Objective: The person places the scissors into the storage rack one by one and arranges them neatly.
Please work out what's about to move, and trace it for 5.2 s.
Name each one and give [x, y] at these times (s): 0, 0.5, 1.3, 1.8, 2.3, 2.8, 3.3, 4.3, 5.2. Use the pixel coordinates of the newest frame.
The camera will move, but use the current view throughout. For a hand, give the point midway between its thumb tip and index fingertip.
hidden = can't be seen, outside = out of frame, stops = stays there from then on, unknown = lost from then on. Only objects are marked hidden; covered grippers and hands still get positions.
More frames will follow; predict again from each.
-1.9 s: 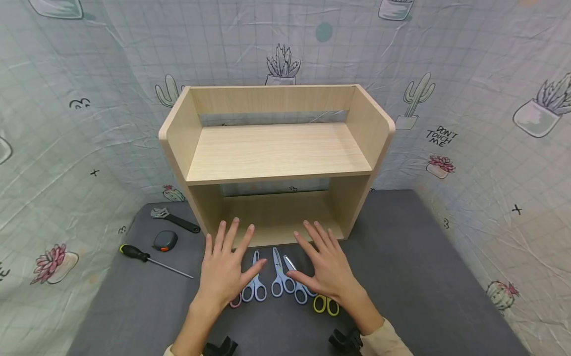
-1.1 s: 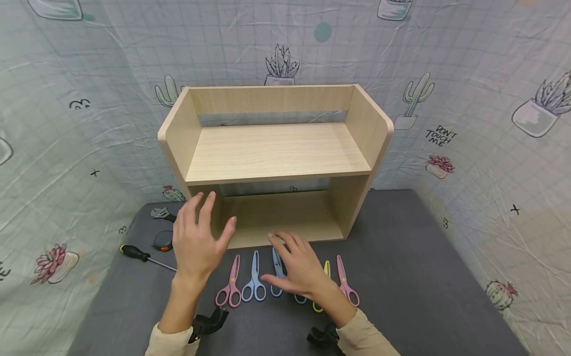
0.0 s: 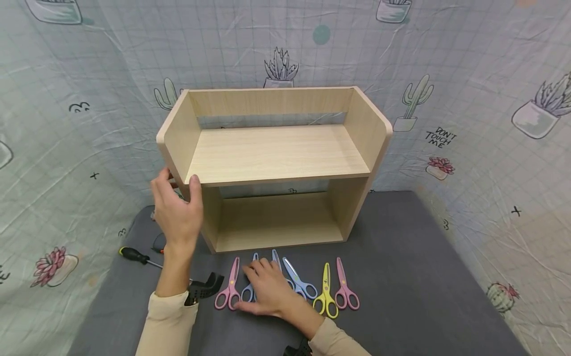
pink scissors: [231, 286] [231, 286] [231, 280] [231, 281] [231, 285] [230, 284] [232, 287] [228, 284] [228, 267]
right hand: [236, 288] [231, 299] [228, 293] [233, 291] [236, 291] [238, 290] [238, 291] [236, 292] [241, 279]

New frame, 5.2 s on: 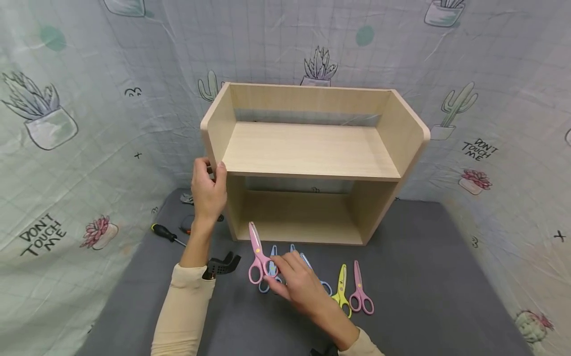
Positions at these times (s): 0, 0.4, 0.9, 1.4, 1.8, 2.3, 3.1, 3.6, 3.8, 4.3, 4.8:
pink scissors: [259, 256] [267, 233] [264, 192] [257, 161] [250, 152] [245, 150] [240, 148] stops
right hand: [265, 270] [273, 249] [271, 208] [263, 174] [255, 162] [246, 161] [242, 163] [247, 159] [253, 165] [265, 202] [269, 238]

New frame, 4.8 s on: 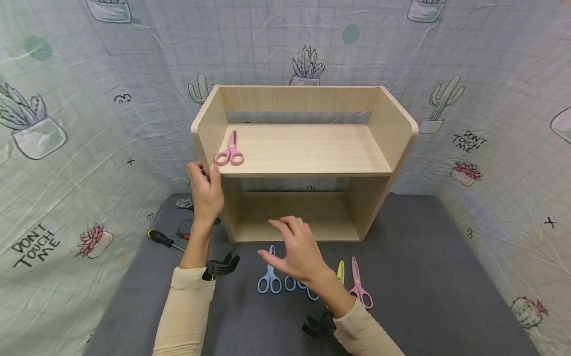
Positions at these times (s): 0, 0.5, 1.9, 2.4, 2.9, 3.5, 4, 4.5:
blue scissors: [269, 273] [269, 273] [269, 273] [270, 271] [270, 271] [270, 265] [270, 260] [271, 252]
right hand: [263, 239] [266, 259] [265, 282] [267, 283] [266, 283] [267, 278] [266, 274] [268, 267]

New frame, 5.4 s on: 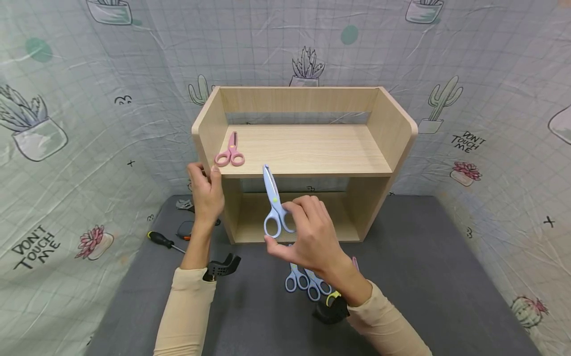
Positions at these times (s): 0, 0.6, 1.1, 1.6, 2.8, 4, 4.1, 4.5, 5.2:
blue scissors: [276, 206] [271, 167] [266, 155] [262, 151] stops
right hand: [275, 223] [268, 182] [264, 168] [260, 161] [254, 160] [269, 185] [270, 191] [275, 217] [282, 254]

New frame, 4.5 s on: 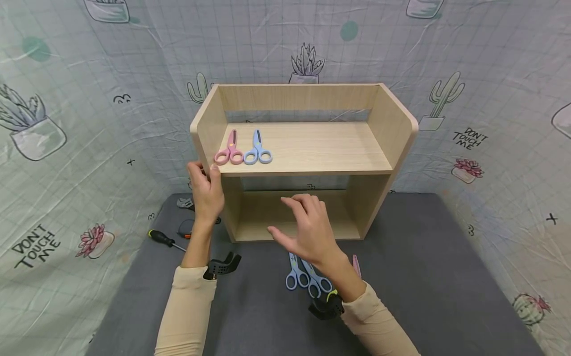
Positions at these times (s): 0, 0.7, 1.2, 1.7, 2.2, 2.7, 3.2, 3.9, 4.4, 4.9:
right hand: [274, 215] [282, 252] [288, 268] [290, 277] [290, 279] [291, 279] [292, 282] [291, 283] stops

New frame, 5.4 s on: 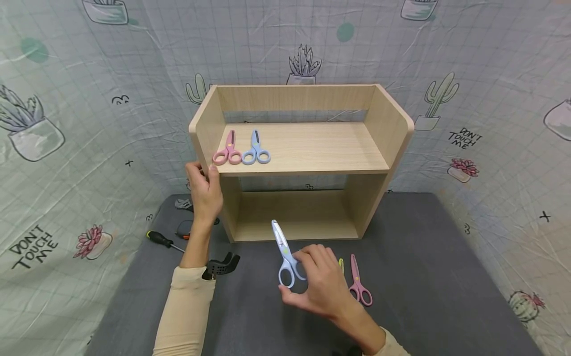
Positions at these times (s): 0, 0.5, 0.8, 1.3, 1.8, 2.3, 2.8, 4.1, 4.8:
blue scissors: [288, 258] [293, 217] [294, 193] [297, 157] [295, 151] [286, 150] stops
right hand: [286, 272] [292, 233] [293, 208] [296, 171] [292, 161] [284, 160] [282, 160] [280, 159] [287, 165]

